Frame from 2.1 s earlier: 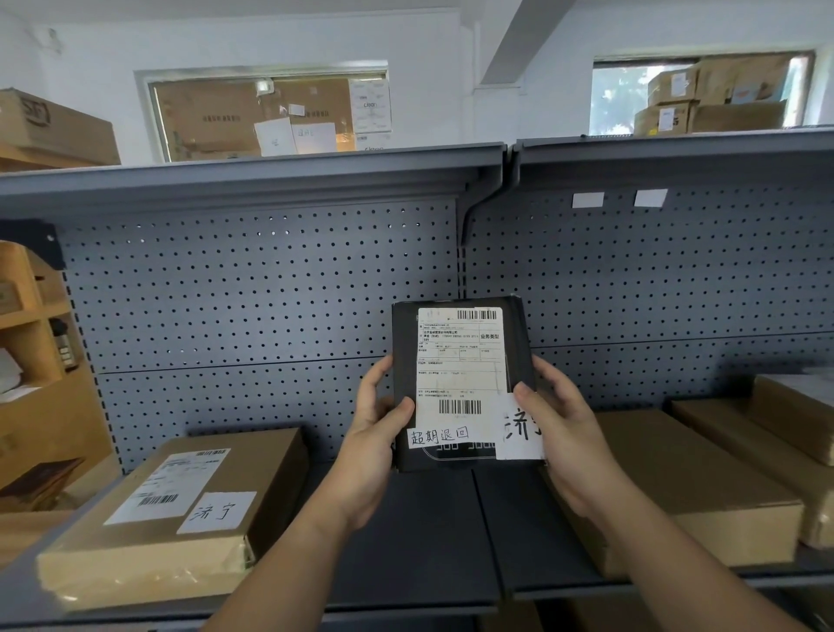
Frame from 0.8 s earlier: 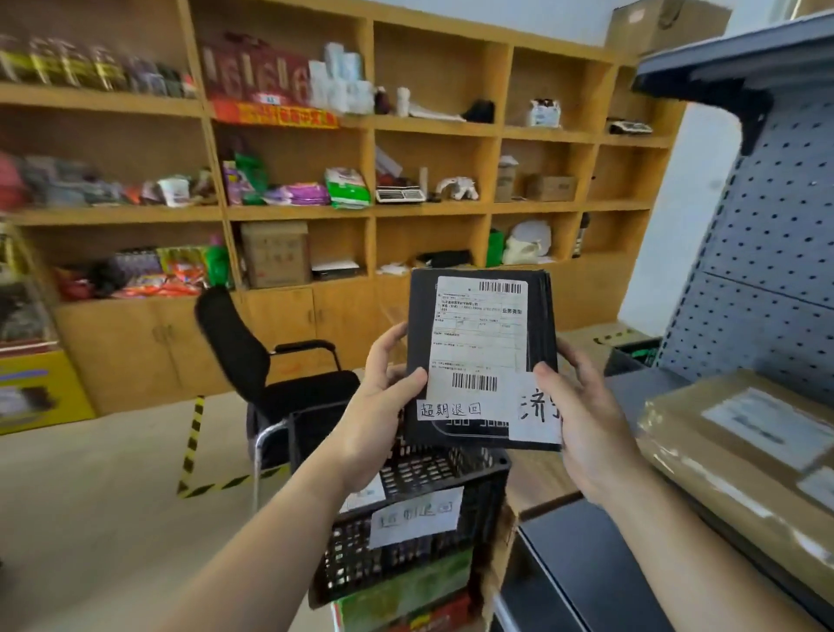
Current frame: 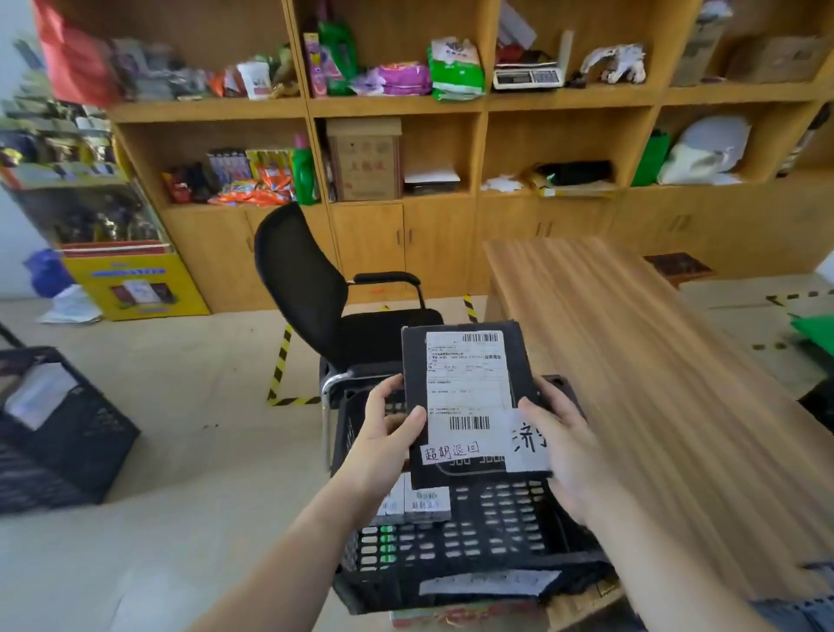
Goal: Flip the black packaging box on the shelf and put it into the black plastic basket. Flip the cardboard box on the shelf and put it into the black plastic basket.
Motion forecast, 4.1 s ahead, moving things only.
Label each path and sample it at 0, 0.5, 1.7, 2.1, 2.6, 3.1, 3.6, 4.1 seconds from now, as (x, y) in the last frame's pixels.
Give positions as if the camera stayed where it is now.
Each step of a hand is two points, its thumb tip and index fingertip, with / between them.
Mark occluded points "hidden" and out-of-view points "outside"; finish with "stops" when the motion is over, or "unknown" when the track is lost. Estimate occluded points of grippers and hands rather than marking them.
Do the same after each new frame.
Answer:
black packaging box with white labels: (472, 404) (422, 437) (402, 447) (406, 441) (414, 419) hidden hidden hidden
left hand: (419, 406)/(403, 376) (418, 476)/(422, 476) (399, 470)/(388, 455) (402, 478)/(393, 451) (487, 318)/(493, 299) outside unknown
right hand: (522, 405)/(523, 378) (471, 421)/(489, 414) (419, 471)/(419, 449) (424, 466)/(423, 442) (510, 321)/(523, 295) outside unknown

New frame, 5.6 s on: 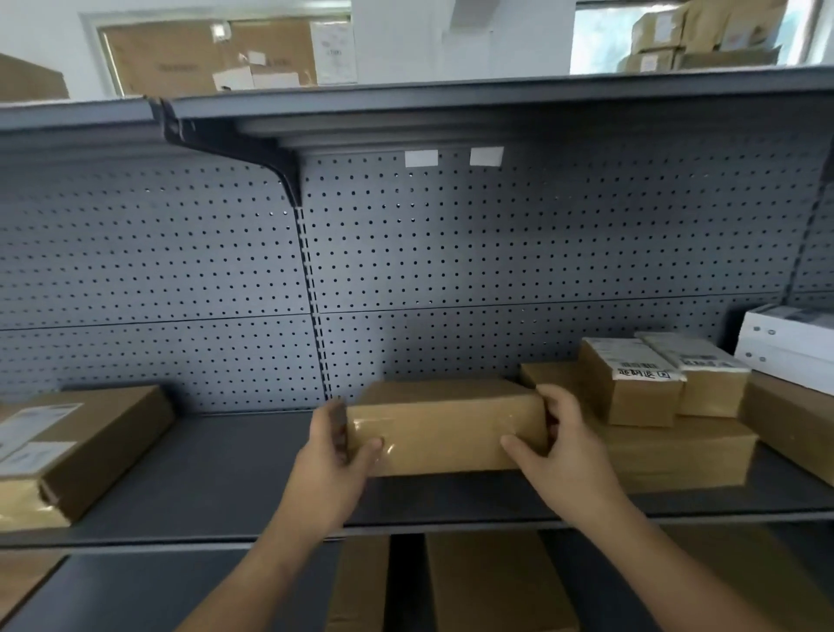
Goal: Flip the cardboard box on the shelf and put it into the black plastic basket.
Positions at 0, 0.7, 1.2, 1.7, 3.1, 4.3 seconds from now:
large square cardboard box: (446, 425) (423, 416) (434, 390) (415, 405) (395, 424) (414, 345)
left hand: (376, 439)/(347, 398) (351, 408)/(327, 361) (324, 379)/(283, 329) (388, 356)/(399, 294) (318, 442)/(307, 393) (284, 361)/(293, 341)
right hand: (504, 437)/(537, 382) (482, 411)/(517, 358) (480, 385)/(502, 314) (420, 366)/(414, 297) (451, 432)/(484, 365) (504, 374)/(515, 335)

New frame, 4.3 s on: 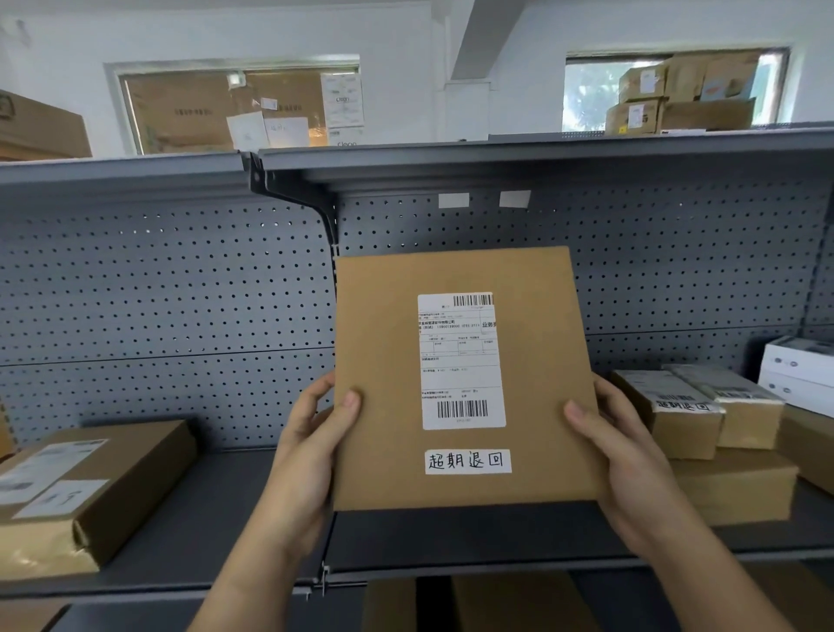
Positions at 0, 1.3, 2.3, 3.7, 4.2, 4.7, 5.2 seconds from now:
large square cardboard box: (465, 379) (283, 463) hidden outside outside outside outside
left hand: (354, 397)/(353, 377) (123, 538)/(115, 515) unknown
right hand: (571, 409)/(570, 370) (407, 452)/(399, 408) outside outside outside outside outside

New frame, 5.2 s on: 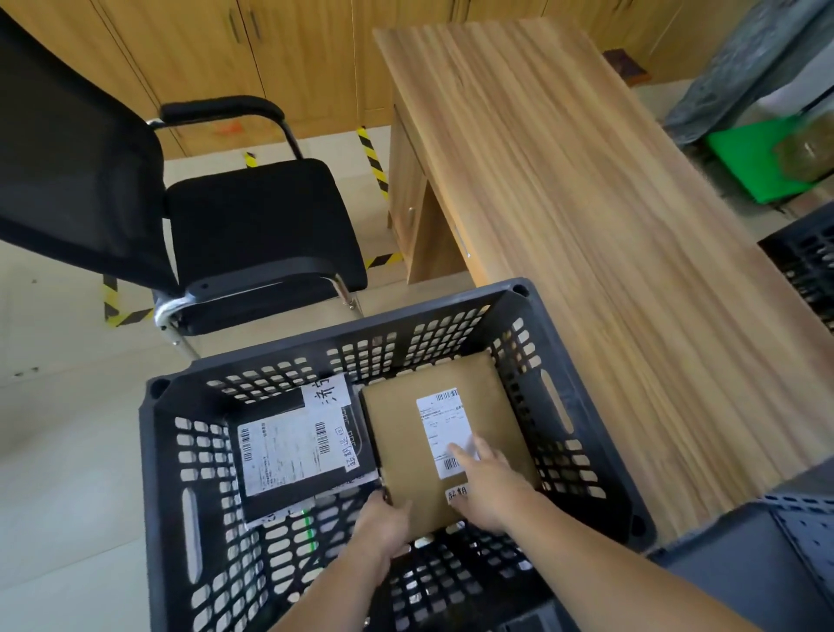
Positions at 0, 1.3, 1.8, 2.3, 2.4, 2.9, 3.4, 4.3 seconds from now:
large square cardboard box: (446, 440) outside hidden hidden hidden hidden hidden hidden
left hand: (409, 497)/(399, 492) outside/(786, 116) unknown

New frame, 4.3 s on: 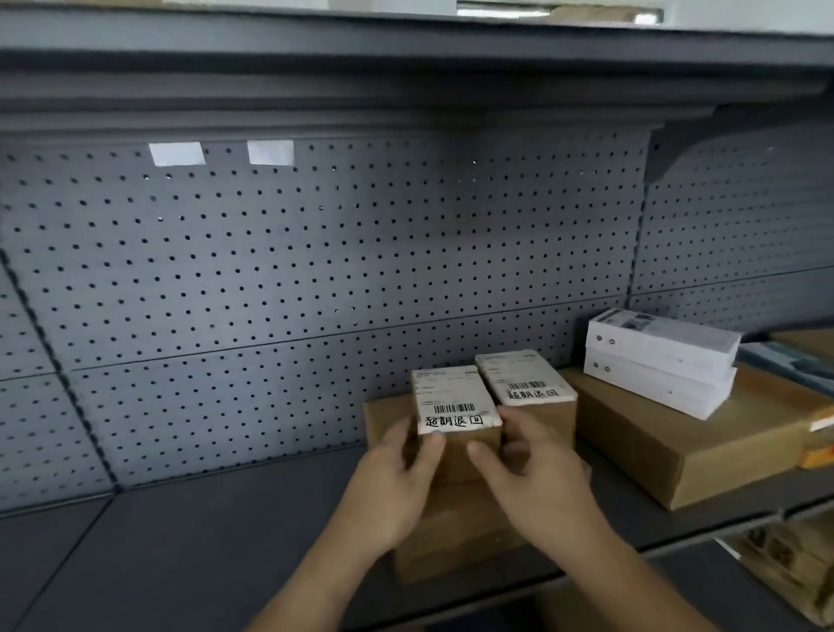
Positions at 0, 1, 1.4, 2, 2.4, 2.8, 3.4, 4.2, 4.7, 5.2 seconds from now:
small cardboard box with white label: (455, 417) (349, 375) (295, 376) (307, 379) (359, 390) (332, 417) outside hidden hidden hidden
left hand: (442, 428)/(433, 409) (299, 408)/(298, 370) (219, 434)/(226, 370) (232, 431)/(233, 365) (238, 404)/(248, 375) (210, 478)/(185, 424) unknown
right hand: (470, 446)/(486, 405) (378, 405)/(394, 360) (318, 423)/(340, 355) (330, 428)/(346, 361) (387, 437)/(398, 374) (371, 460)/(370, 393) outside unknown

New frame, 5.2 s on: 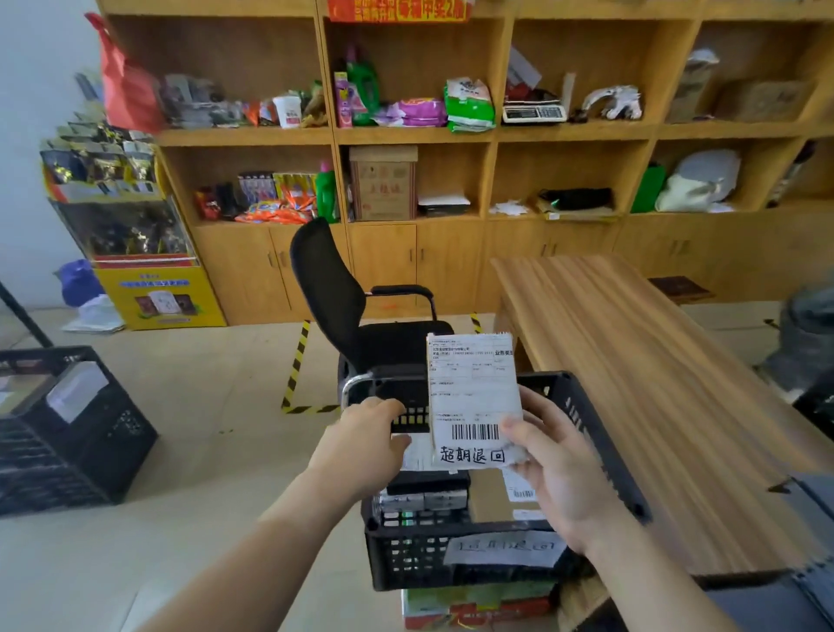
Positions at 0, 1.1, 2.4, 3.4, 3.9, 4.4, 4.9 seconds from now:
small cardboard box with white label: (474, 400) (425, 487) (415, 515) (412, 520) (413, 518) (416, 496) hidden
left hand: (409, 429)/(401, 400) (406, 491)/(409, 485) (398, 528)/(386, 512) (390, 513)/(389, 496) (409, 514)/(407, 517) (409, 445)/(410, 447) (515, 329)/(514, 324)
right hand: (504, 427)/(503, 391) (439, 495)/(434, 495) (425, 507)/(436, 504) (424, 527)/(435, 516) (429, 512)/(437, 507) (429, 457)/(429, 455) (555, 333)/(572, 321)

